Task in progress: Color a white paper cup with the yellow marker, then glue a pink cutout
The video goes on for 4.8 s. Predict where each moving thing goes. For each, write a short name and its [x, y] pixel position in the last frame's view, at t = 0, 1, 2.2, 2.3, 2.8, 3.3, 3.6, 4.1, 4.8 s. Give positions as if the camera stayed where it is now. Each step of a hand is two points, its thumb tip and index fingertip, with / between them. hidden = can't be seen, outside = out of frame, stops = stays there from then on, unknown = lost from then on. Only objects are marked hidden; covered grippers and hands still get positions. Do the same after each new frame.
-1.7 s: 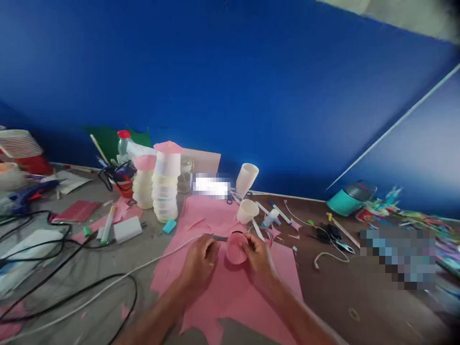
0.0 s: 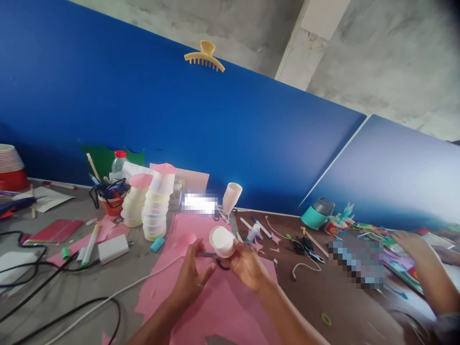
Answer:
white paper cup: [222, 241] [219, 276] [214, 265] [215, 265] [211, 259] [212, 262] stops
white marker with yellow end: [240, 239] [240, 239] [240, 239] [245, 243] [254, 234] [242, 242] [233, 243] [237, 245] [240, 249]
left hand: [212, 261]/[203, 242] [222, 291]/[221, 268] [218, 268]/[213, 253] [218, 265]/[214, 253] [209, 252]/[213, 251] [215, 259]/[217, 252] [213, 256]/[217, 249] [218, 263]/[220, 250] [217, 262]/[218, 250]
right hand: [233, 236]/[221, 239] [222, 260]/[217, 256] [241, 251]/[242, 242] [243, 251]/[243, 241] [259, 250]/[246, 232] [232, 246]/[227, 235] [218, 262]/[221, 243] [220, 267]/[225, 246] [232, 260]/[226, 255]

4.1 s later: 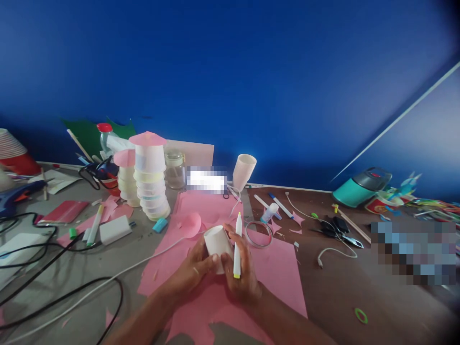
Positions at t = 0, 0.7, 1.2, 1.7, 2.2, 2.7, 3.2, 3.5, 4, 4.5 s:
white marker with yellow end: [238, 246] [244, 260] [243, 261] [243, 261] [245, 257] [248, 251] [248, 257] [241, 263] [248, 254] [243, 259]
right hand: [225, 254]/[229, 233] [238, 250]/[230, 244] [236, 252]/[229, 248] [236, 253]/[228, 250] [239, 247]/[230, 245] [242, 240]/[234, 241] [242, 247]/[233, 247] [235, 255]/[227, 252] [242, 241]/[233, 244] [237, 251]/[228, 247]

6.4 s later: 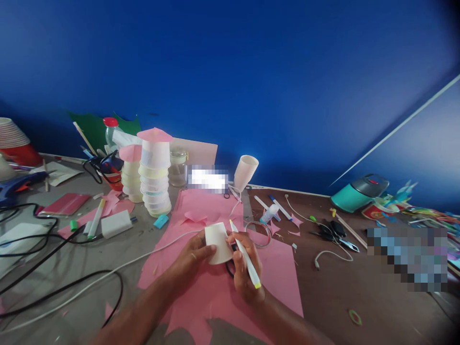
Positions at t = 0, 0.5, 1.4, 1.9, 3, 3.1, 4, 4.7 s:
white marker with yellow end: [245, 255] [242, 268] [242, 259] [245, 255] [241, 262] [242, 259] [249, 250] [253, 247]
right hand: [238, 253]/[231, 237] [235, 263]/[222, 248] [237, 253]/[228, 247] [241, 248]/[232, 243] [234, 257]/[226, 250] [237, 252]/[228, 248] [245, 240]/[235, 241] [252, 242]/[240, 231]

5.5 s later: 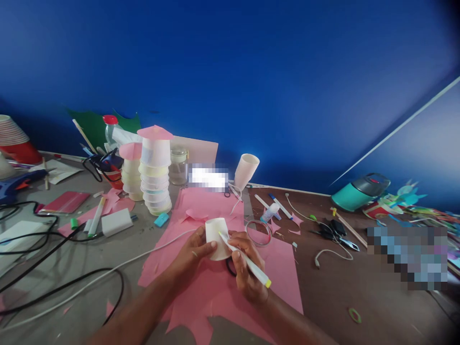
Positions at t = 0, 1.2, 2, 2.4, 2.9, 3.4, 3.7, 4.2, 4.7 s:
left hand: [220, 243]/[224, 227] [221, 244]/[221, 228] [220, 242]/[221, 227] [217, 238]/[223, 224] [225, 248]/[227, 235] [222, 250]/[225, 233] stops
right hand: [236, 250]/[228, 244] [233, 250]/[225, 247] [239, 244]/[230, 242] [242, 245]/[234, 238] [242, 246]/[234, 238] [239, 246]/[231, 240] [237, 247]/[231, 240] [241, 248]/[231, 246] [241, 242]/[233, 238]

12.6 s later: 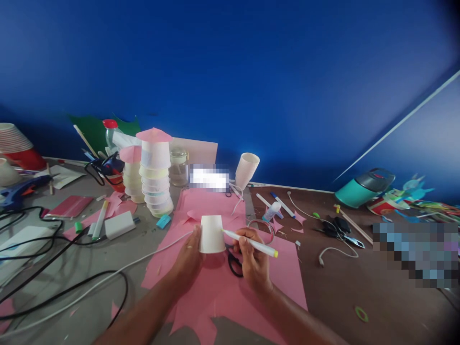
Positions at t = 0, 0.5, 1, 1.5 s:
white marker with yellow end: [250, 242] [250, 247] [249, 244] [239, 228]
right hand: [243, 236]/[234, 237] [244, 238]/[235, 246] [240, 236]/[234, 226] [227, 236]/[235, 213]

